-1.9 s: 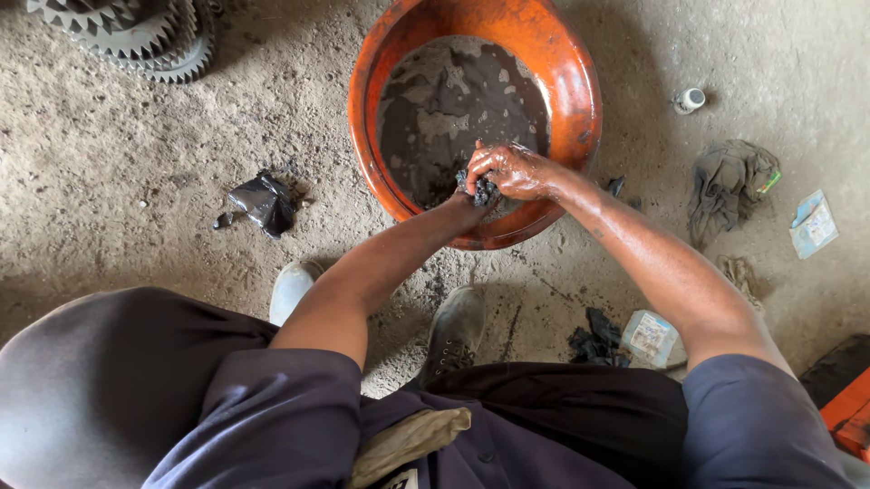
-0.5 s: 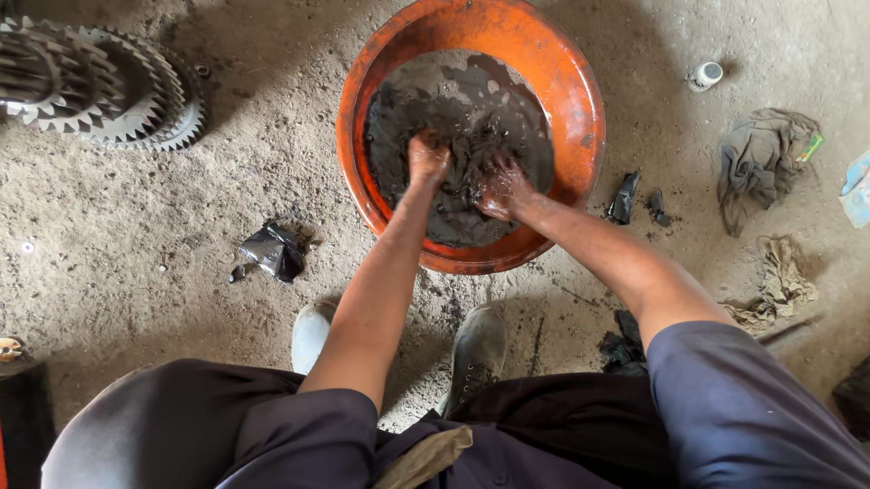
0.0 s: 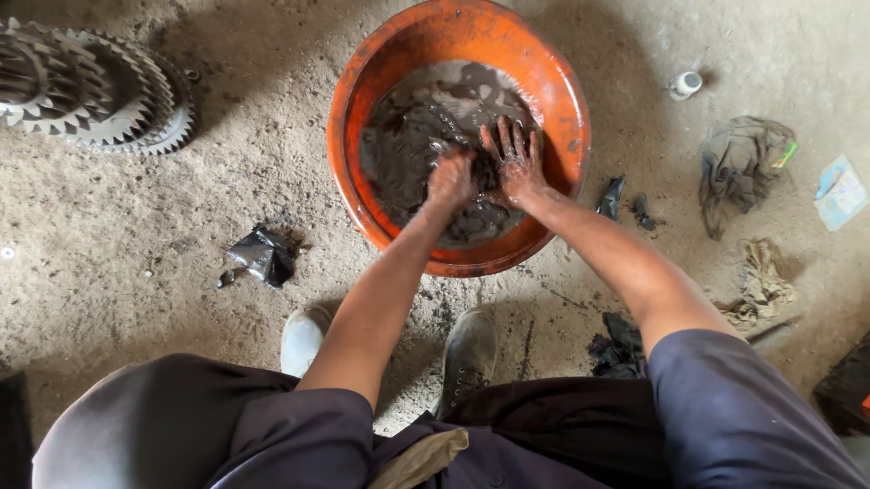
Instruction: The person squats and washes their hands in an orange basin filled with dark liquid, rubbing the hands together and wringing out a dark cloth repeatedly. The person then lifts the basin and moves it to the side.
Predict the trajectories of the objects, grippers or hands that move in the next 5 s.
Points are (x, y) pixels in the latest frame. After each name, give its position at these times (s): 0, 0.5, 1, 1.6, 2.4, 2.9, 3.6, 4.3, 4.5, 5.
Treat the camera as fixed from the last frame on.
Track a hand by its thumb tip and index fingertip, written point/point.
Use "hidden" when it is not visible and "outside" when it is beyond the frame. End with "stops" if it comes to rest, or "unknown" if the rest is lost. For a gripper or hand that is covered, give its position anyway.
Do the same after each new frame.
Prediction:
small dark wet cloth: (481, 171) (470, 160) (479, 134) (490, 155) (480, 137) (476, 120) (502, 129) (509, 152) (492, 147) (496, 133)
left hand: (474, 182)/(465, 161) (464, 167)/(459, 142) (470, 156)/(469, 118) (463, 168)/(482, 139) (472, 145)/(471, 114) (462, 128)/(458, 99) (495, 130)/(493, 104) (506, 132)/(513, 123) (482, 129)/(489, 122) (482, 123)/(490, 113)
right hand: (487, 193)/(486, 131) (488, 195)/(486, 130) (461, 201)/(458, 156) (468, 188)/(449, 149) (466, 192)/(455, 153) (461, 196)/(454, 147) (469, 174)/(450, 141) (476, 182)/(464, 158) (479, 168)/(472, 150) (483, 151)/(477, 146)

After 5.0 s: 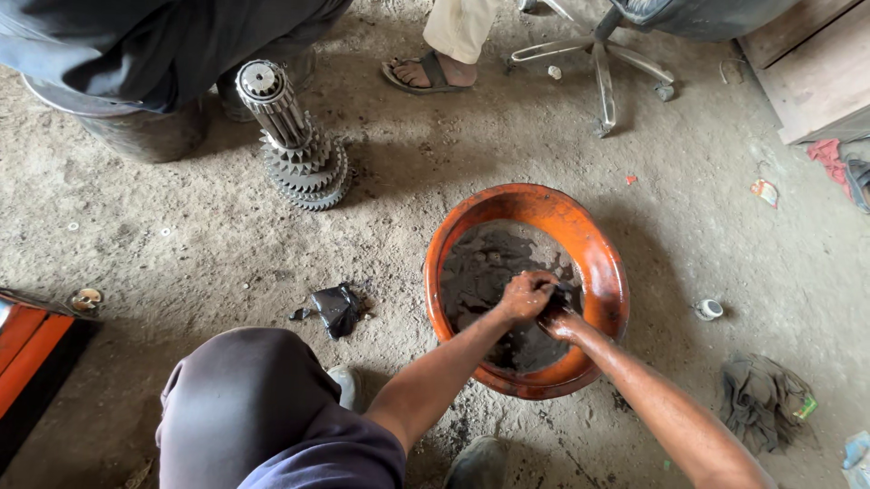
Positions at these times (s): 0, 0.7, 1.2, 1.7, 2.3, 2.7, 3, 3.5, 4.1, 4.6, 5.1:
small dark wet cloth: (553, 299) (540, 284) (549, 309) (530, 269) (583, 300) (572, 319) (515, 279) (537, 291) (488, 295) (498, 298) (524, 291)
left hand: (544, 288)/(551, 283) (531, 283)/(533, 272) (553, 308)/(548, 292) (527, 278)/(531, 260) (569, 306)/(585, 298) (552, 320)/(570, 317) (512, 281)/(518, 270) (536, 296)/(544, 290) (488, 301)/(484, 280) (492, 303)/(491, 285) (531, 317)/(550, 308)
right hand: (535, 312)/(531, 307) (541, 300)/(529, 302) (547, 298)/(538, 301) (551, 281)/(530, 287) (571, 267)/(539, 273) (596, 263)/(553, 263) (599, 257)/(550, 255) (575, 250)/(535, 251) (518, 310)/(527, 281) (516, 325)/(523, 291) (512, 329)/(512, 297)

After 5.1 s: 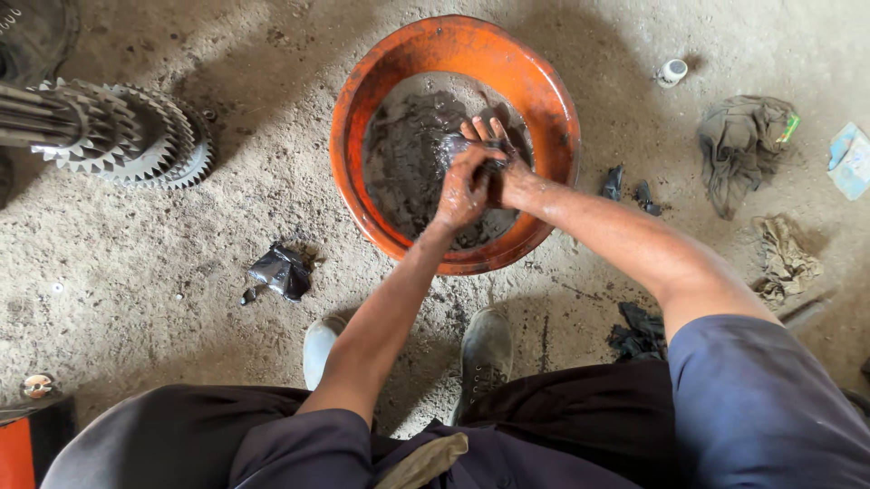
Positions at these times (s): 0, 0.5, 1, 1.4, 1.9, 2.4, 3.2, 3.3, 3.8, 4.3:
small dark wet cloth: (462, 149) (458, 153) (455, 155) (456, 164) (494, 169) (486, 167) (452, 187) (453, 190) (451, 151) (475, 155)
left hand: (481, 176)/(498, 156) (457, 148)/(466, 132) (446, 148)/(445, 130) (450, 167)/(459, 144) (481, 181)/(506, 157) (482, 178)/(494, 165) (447, 188)/(442, 174) (444, 195)/(440, 181) (455, 148)/(441, 124) (410, 117)/(433, 127)
right hand: (474, 190)/(461, 154) (467, 212)/(450, 182) (469, 213)/(441, 171) (474, 196)/(458, 167) (473, 186)/(451, 160) (478, 187)/(471, 180) (460, 176)/(462, 179) (463, 176)/(462, 180) (464, 139)/(451, 136) (476, 167)/(480, 133)

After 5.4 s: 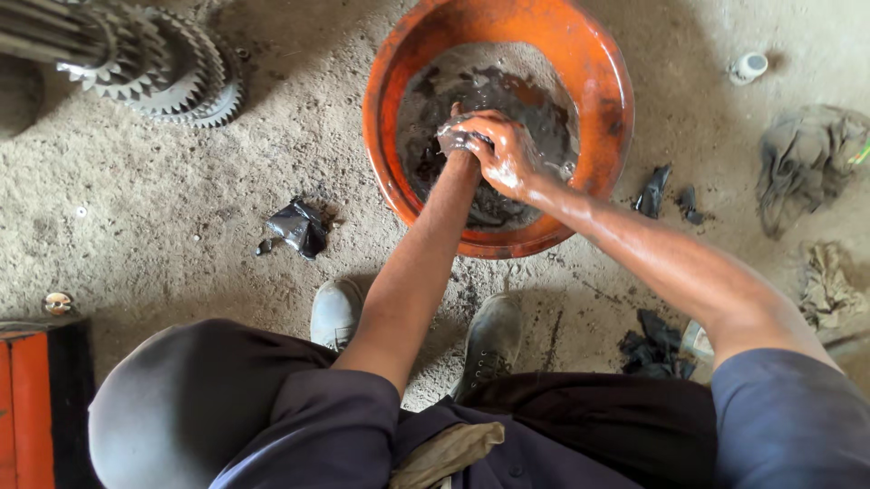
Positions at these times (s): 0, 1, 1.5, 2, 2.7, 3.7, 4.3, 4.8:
small dark wet cloth: (465, 140) (520, 141) (482, 156) (495, 164) (475, 110) (503, 124) (507, 152) (494, 147)
left hand: (465, 107)/(474, 103) (407, 106)/(444, 69) (405, 101)/(438, 64) (403, 90)/(443, 46) (433, 72)/(469, 46) (482, 92)/(456, 77) (487, 130)/(483, 89) (483, 143)/(476, 103)
right hand: (475, 139)/(459, 127) (510, 145)/(506, 132) (472, 165)/(466, 146) (491, 165)/(489, 152) (476, 128)/(466, 94) (503, 124)/(498, 113) (520, 175)/(508, 149) (501, 146)/(491, 129)

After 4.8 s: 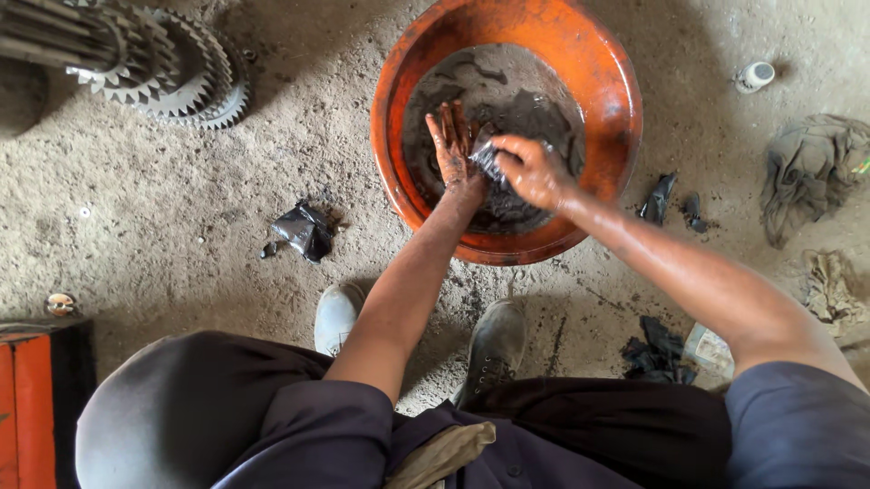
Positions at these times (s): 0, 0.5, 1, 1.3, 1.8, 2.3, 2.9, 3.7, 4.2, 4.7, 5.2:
small dark wet cloth: (491, 159) (477, 147) (478, 177) (465, 180) (526, 134) (490, 160) (520, 141) (531, 125) (497, 168) (543, 124) (534, 132)
left hand: (480, 154)/(474, 115) (502, 151)/(514, 141) (516, 149)/(529, 145) (533, 169)/(540, 163) (523, 182)/(530, 155) (526, 193)/(524, 160) (528, 201)/(533, 164) (524, 192)/(534, 159) (510, 182)/(511, 141) (504, 176)/(523, 136) (536, 184)/(542, 153)
right hand: (498, 158)/(488, 141) (491, 142)/(481, 134) (501, 172)/(485, 167) (495, 186)/(481, 189) (544, 133)/(539, 122) (501, 172)/(480, 151) (522, 143)/(509, 130) (532, 132)/(532, 112) (511, 173)/(503, 154) (552, 116)/(552, 100) (529, 124)/(531, 128)

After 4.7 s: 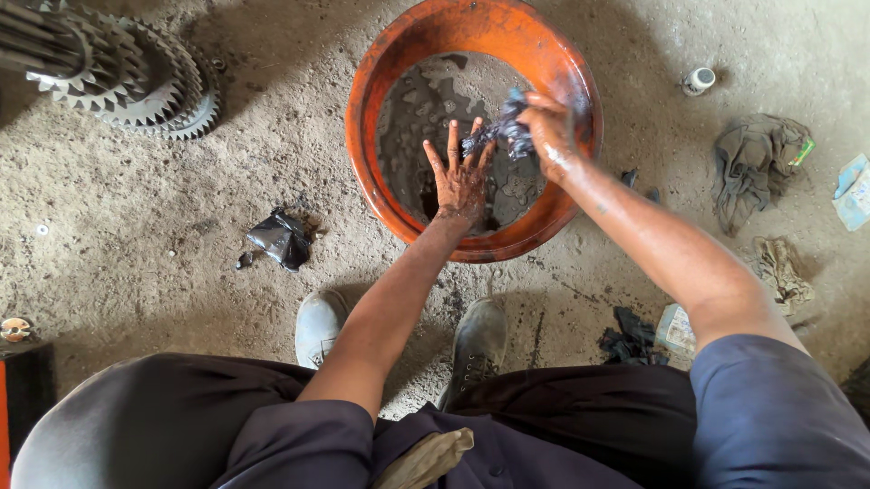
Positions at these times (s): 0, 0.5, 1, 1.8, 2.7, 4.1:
small dark wet cloth: (511, 126) (504, 134) (472, 158) (450, 146) (526, 151) (500, 111)
left hand: (477, 179)/(493, 138) (509, 185)/(513, 154) (455, 150)/(451, 148) (469, 167)/(467, 149) (525, 158)/(536, 144) (491, 99)/(488, 94)
right hand: (519, 118)/(518, 102) (498, 127)/(501, 130) (497, 140)/(497, 124) (493, 158)/(491, 110) (486, 139)/(485, 101) (492, 119)/(493, 131)

